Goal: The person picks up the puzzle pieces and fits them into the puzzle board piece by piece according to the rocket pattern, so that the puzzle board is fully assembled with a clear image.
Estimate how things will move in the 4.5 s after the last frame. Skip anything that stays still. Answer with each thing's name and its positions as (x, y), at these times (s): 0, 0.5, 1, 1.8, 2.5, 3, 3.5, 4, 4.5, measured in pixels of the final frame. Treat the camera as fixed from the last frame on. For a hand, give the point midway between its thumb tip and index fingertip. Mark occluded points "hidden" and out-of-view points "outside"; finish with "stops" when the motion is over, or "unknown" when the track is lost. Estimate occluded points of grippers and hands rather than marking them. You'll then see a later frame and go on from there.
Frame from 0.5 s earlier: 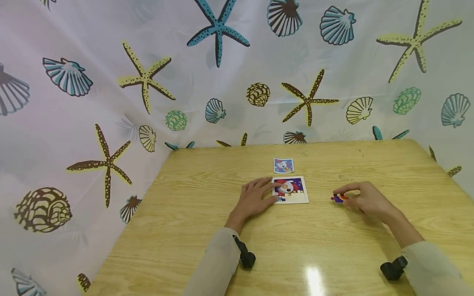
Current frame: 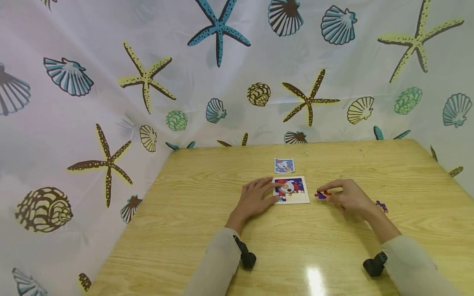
red, orange and blue puzzle piece: (322, 195) (310, 196) (301, 196) (291, 198) (287, 197) (287, 198) (288, 197) stops
right hand: (302, 190) (292, 190) (284, 190) (275, 192) (273, 192) (273, 193) (273, 192) (282, 189) (312, 185)

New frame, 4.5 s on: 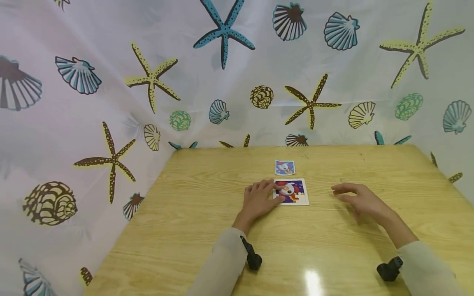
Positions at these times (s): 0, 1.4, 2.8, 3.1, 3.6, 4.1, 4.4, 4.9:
purple and yellow puzzle piece: hidden (380, 211) (329, 192) (319, 194) (308, 198) (300, 198) stops
right hand: (312, 187) (351, 203) (308, 188) (298, 190) (290, 192) (284, 193) stops

